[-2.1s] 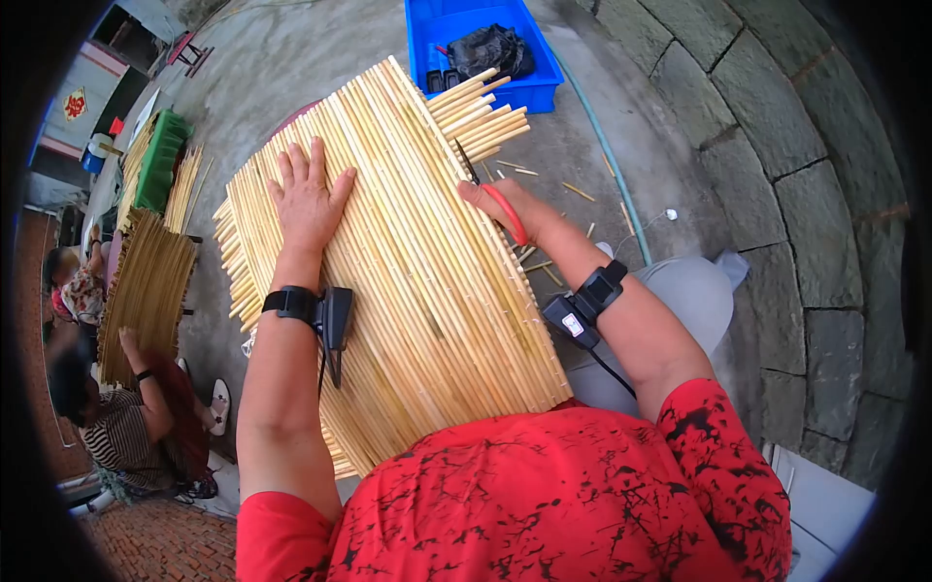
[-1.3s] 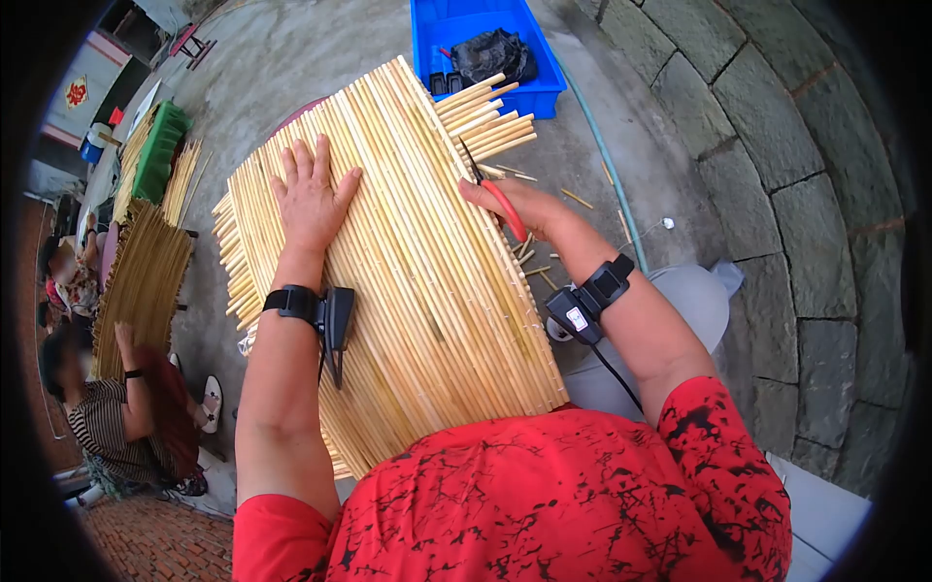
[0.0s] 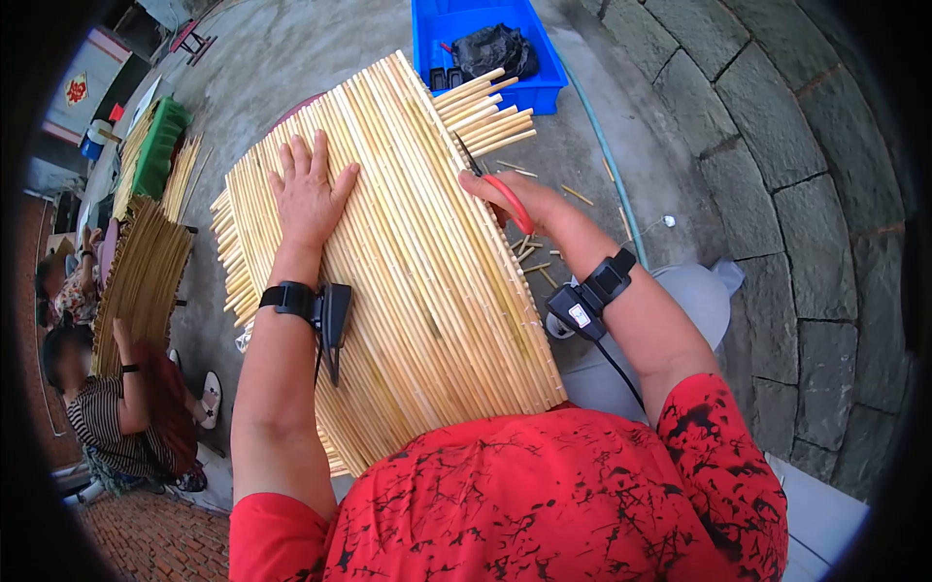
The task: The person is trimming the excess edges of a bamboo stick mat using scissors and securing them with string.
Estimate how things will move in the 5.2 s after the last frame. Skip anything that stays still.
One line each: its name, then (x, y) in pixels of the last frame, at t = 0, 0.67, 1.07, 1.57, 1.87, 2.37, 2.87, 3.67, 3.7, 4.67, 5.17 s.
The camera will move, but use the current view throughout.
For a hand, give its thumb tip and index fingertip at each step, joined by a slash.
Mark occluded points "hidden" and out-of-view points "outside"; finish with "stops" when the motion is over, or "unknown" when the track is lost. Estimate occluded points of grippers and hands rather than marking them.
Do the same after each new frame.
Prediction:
red-handled scissors: (495, 189) (495, 197) (507, 210) (495, 188) (491, 182) (488, 184) (494, 188) (489, 184) (490, 183) (486, 173) (490, 180)
right hand: (460, 174)/(467, 215) (463, 179)/(472, 210) (469, 194)/(484, 236) (460, 174)/(469, 214) (456, 170)/(466, 208) (450, 175)/(466, 206) (459, 171)/(462, 208) (455, 172)/(462, 202) (456, 173)/(464, 203) (446, 162)/(454, 197) (452, 170)/(464, 202)

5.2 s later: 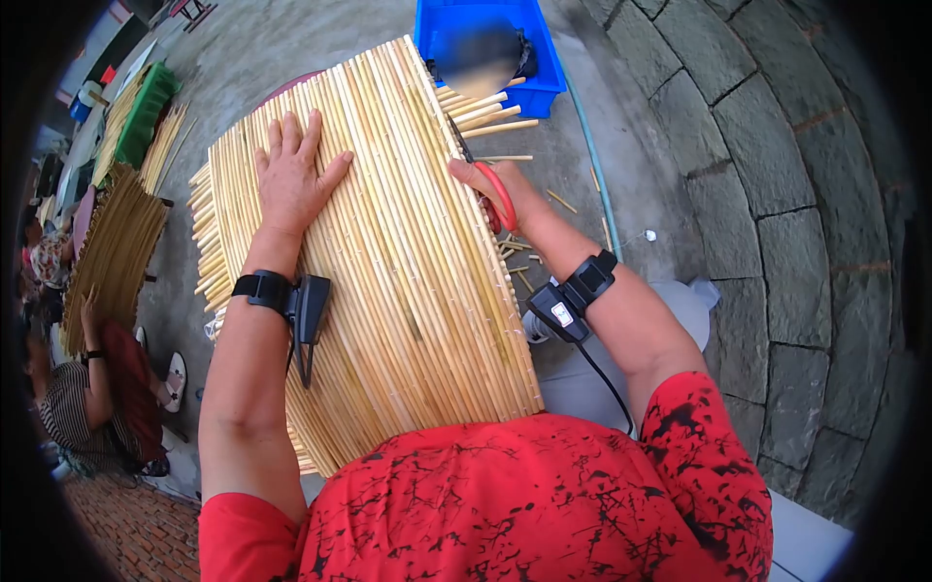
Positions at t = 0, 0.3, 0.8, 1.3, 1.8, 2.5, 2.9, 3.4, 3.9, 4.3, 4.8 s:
right hand: (450, 165)/(456, 199) (445, 153)/(448, 192) (442, 161)/(439, 184) (444, 155)/(441, 187) (447, 160)/(449, 193) (447, 152)/(444, 184) (444, 150)/(444, 185) (442, 145)/(443, 185) (441, 155)/(449, 185) (444, 156)/(452, 191) (439, 154)/(446, 183)

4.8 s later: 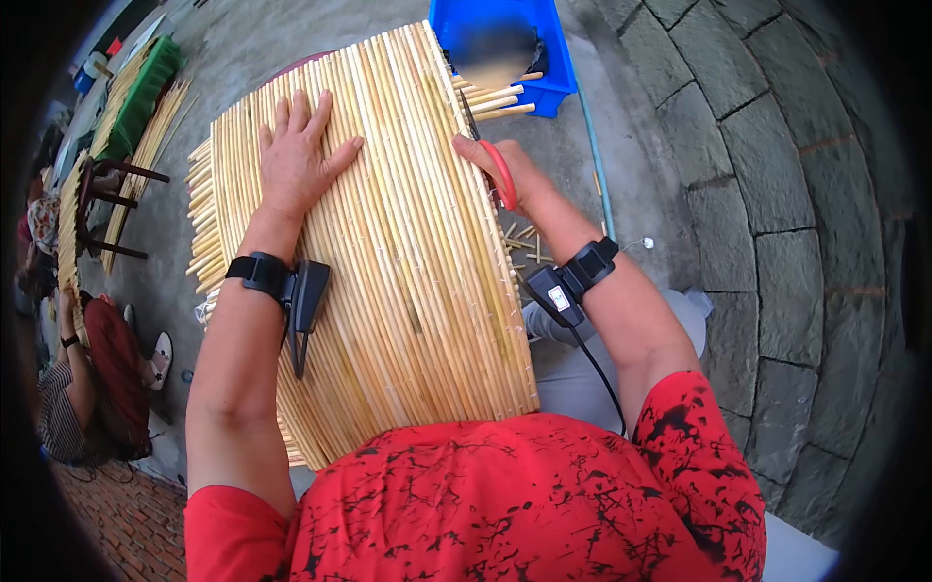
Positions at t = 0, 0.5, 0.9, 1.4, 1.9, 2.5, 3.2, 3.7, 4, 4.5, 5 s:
bamboo stick mat: (373, 234) (370, 232) (348, 229) (343, 226) (337, 219) (320, 163) (308, 146) (312, 125) stops
red-handled scissors: (489, 157) (526, 217) (524, 268) (526, 271) (523, 257) (479, 258) (625, 226) (575, 264) (580, 257) (530, 331) (373, 399)
right hand: (452, 143)/(455, 173) (498, 199)/(501, 235) (495, 278)/(495, 270) (498, 281)/(492, 277) (491, 258)/(491, 266) (452, 273)/(464, 271) (601, 205)/(598, 217) (569, 288)/(592, 266) (568, 277)/(593, 254) (540, 347)/(568, 320) (468, 416)/(465, 408)

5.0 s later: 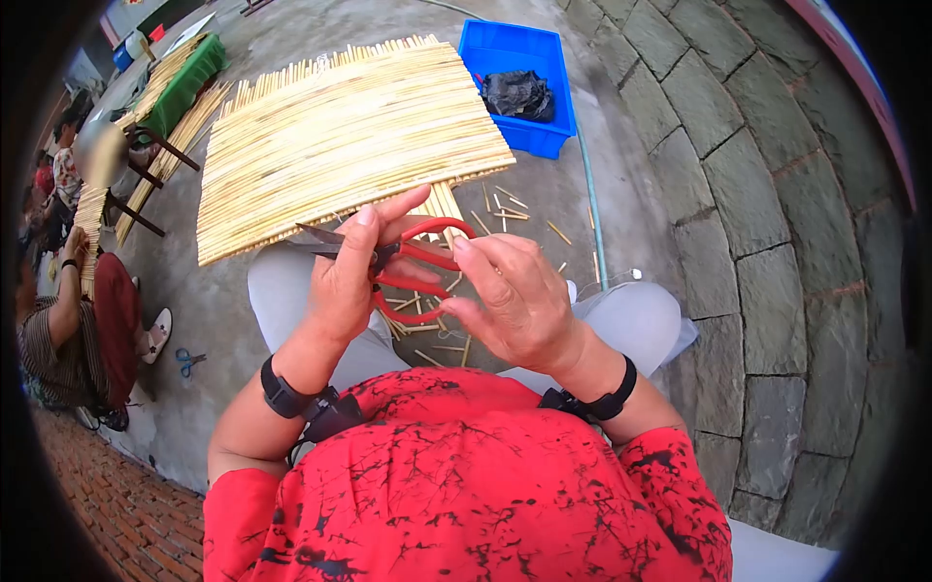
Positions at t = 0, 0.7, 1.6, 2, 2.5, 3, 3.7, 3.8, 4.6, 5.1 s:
bamboo stick mat: (349, 134) (349, 134) (339, 139) (368, 149) (358, 155) (350, 155) (339, 160) stops
red-handled scissors: (387, 259) (444, 305) (648, 227) (646, 231) (642, 226) (642, 229) (494, 238) (417, 255) (363, 241) (361, 247)
left hand: (361, 203)/(420, 193) (430, 259)/(456, 259) (334, 194)/(362, 199) (302, 203)/(337, 214) (285, 204)/(306, 228) (299, 229)/(298, 229) (264, 208)/(275, 209) (269, 199)/(287, 202) (295, 205)/(323, 215) (300, 206)/(326, 216)
right hand: (459, 307)/(459, 248) (467, 330)/(465, 295) (634, 233)/(641, 226) (635, 235)/(642, 226) (631, 229)/(637, 218) (630, 231)/(636, 220) (501, 259)/(499, 237) (434, 269)/(431, 241) (369, 253)/(390, 232) (374, 260)/(388, 243)

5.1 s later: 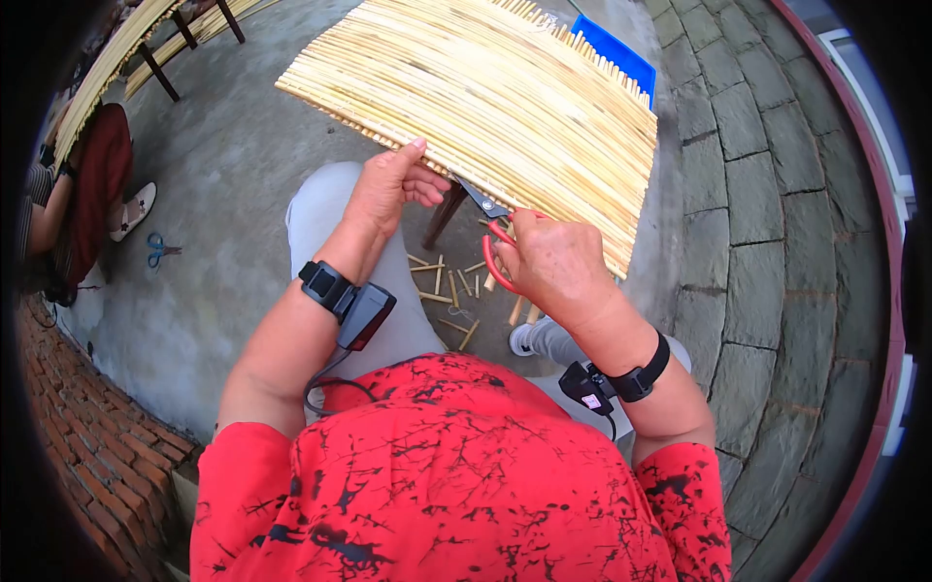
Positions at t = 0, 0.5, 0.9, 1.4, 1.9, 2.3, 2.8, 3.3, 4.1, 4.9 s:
bamboo stick mat: (485, 105) (493, 101) (504, 108) (511, 115) (512, 117) (519, 119) (511, 115) stops
red-handled scissors: (492, 226) (541, 243) (555, 271) (555, 265) (556, 268) (551, 260) (536, 257) (533, 258) (579, 255) (579, 234)
left hand: (422, 140)/(442, 163) (475, 167)/(487, 185) (486, 169)/(496, 187) (485, 169)/(495, 185) (484, 169)/(496, 185) (485, 169)/(495, 187) (487, 168)/(495, 187) (487, 169)/(496, 187) (483, 170)/(495, 188) (476, 171)/(492, 190)
right hand: (504, 247)/(527, 237) (551, 262)/(560, 262) (551, 279)/(565, 287) (557, 258)/(541, 282) (561, 259)/(541, 281) (557, 254)/(535, 278) (528, 259)/(529, 279) (526, 263)/(527, 279) (588, 272)/(599, 269) (590, 247)/(602, 233)

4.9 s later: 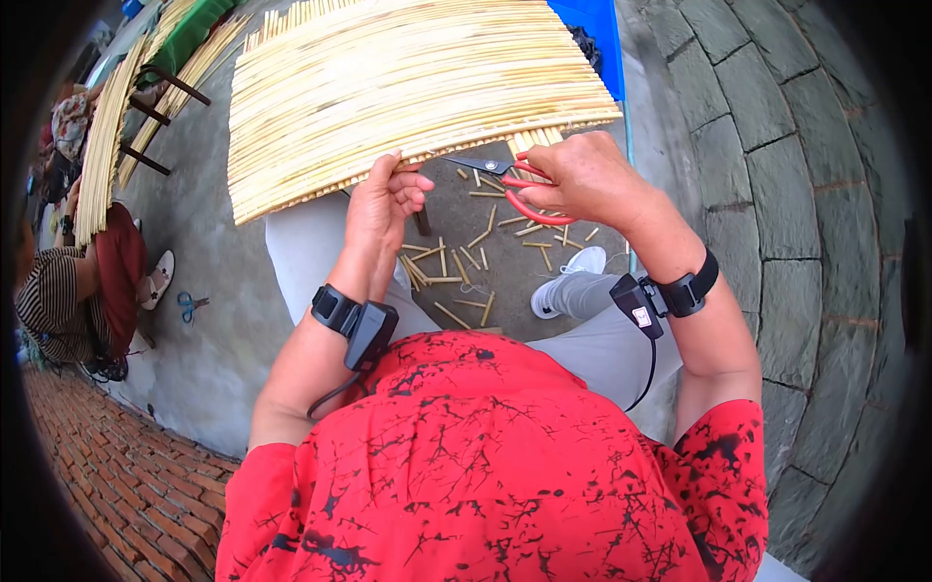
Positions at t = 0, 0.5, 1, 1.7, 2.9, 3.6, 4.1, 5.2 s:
bamboo stick mat: (411, 87) (410, 86) (411, 83) (421, 76) (406, 92) (399, 92) (399, 86) (442, 69)
red-handled scissors: (510, 178) (504, 167) (507, 169) (612, 234) (516, 226) (562, 271) (566, 260) (636, 178)
left hand: (392, 153)/(417, 165) (392, 153)/(417, 166) (391, 153)/(416, 165) (427, 188)/(445, 186) (427, 212)/(438, 195) (408, 176)/(418, 171) (400, 184)/(418, 185) (359, 197)/(385, 156)
right hand: (525, 188)/(538, 168) (519, 178)/(531, 160) (519, 182)/(533, 163) (590, 257)/(599, 240) (498, 233)/(492, 235) (553, 302)/(549, 277) (554, 279)/(561, 258) (619, 161)/(608, 175)

